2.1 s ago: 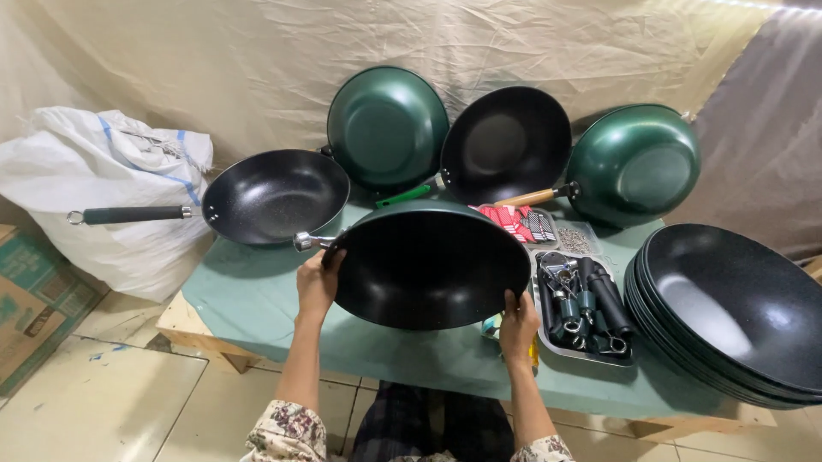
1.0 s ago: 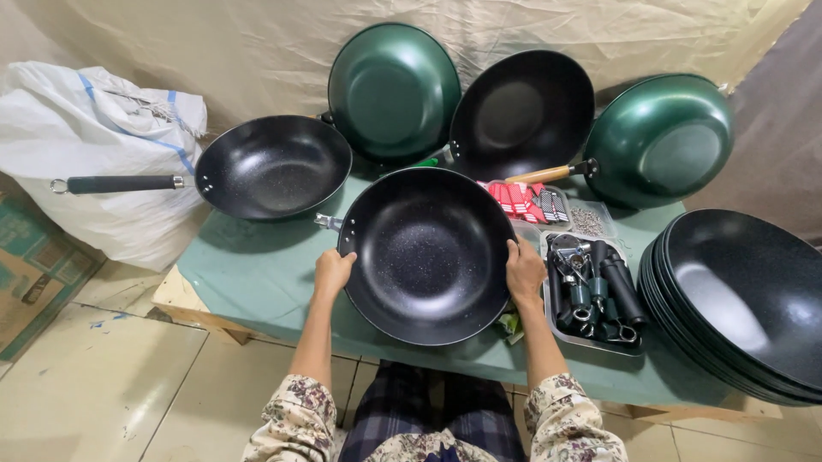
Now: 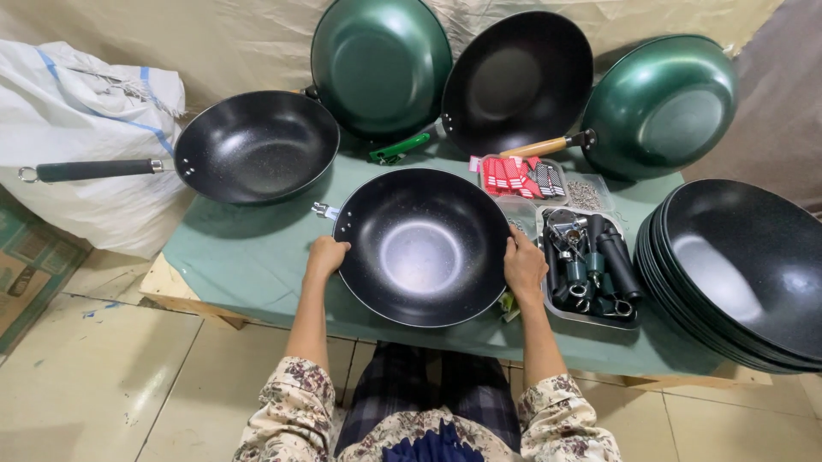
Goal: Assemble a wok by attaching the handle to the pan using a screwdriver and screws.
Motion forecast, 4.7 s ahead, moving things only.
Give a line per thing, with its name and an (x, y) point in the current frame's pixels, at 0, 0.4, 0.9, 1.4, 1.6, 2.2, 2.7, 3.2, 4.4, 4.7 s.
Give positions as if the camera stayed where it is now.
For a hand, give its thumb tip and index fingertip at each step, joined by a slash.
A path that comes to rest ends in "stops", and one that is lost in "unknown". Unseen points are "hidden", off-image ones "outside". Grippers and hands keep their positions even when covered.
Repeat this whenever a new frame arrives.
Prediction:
black wok with green exterior and metal handle bracket: (423, 248) (425, 257) (435, 272) (435, 272) (435, 272) (435, 272) (424, 273) stops
yellow-handled screwdriver: hidden hidden (549, 316) (548, 339) (546, 343) (517, 343) (427, 256) (399, 243) stops
left hand: (349, 247)/(339, 248) (351, 250)/(341, 247) (360, 308)/(342, 294) (539, 361)/(538, 341) (543, 367)/(535, 342) (528, 357)/(525, 328) (340, 252)/(334, 241) (343, 229)/(336, 242) stops
right hand: (511, 240)/(511, 227) (539, 262)/(538, 252) (543, 339)/(542, 327) (536, 356)/(546, 337) (546, 384)/(553, 366) (532, 383)/(532, 359) (455, 274)/(452, 255) (422, 254)/(419, 237) stops

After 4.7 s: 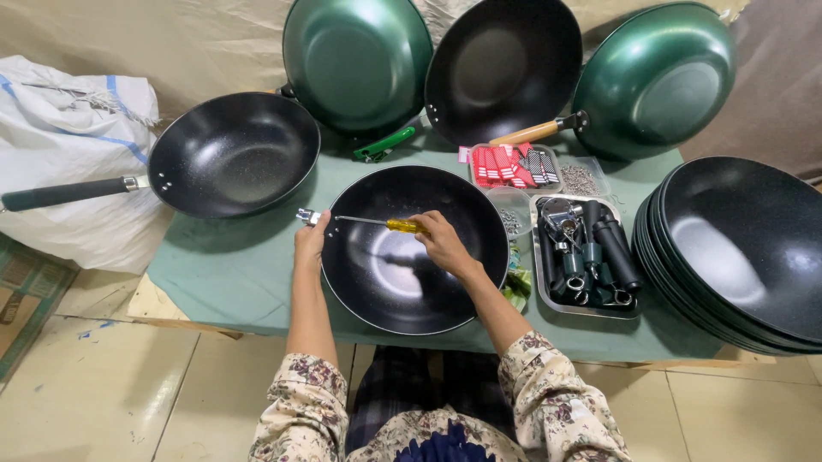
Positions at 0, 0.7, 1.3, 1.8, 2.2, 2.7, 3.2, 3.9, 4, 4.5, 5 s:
right hand: (414, 236)/(409, 219) (415, 235)/(411, 218) (414, 235)/(409, 218) (414, 235)/(409, 218) (413, 234)/(408, 218) (413, 231)/(415, 215) (422, 227)/(415, 212) (427, 224)/(423, 202) (427, 222)/(429, 199) (427, 217)/(424, 207) (429, 218)/(429, 209)

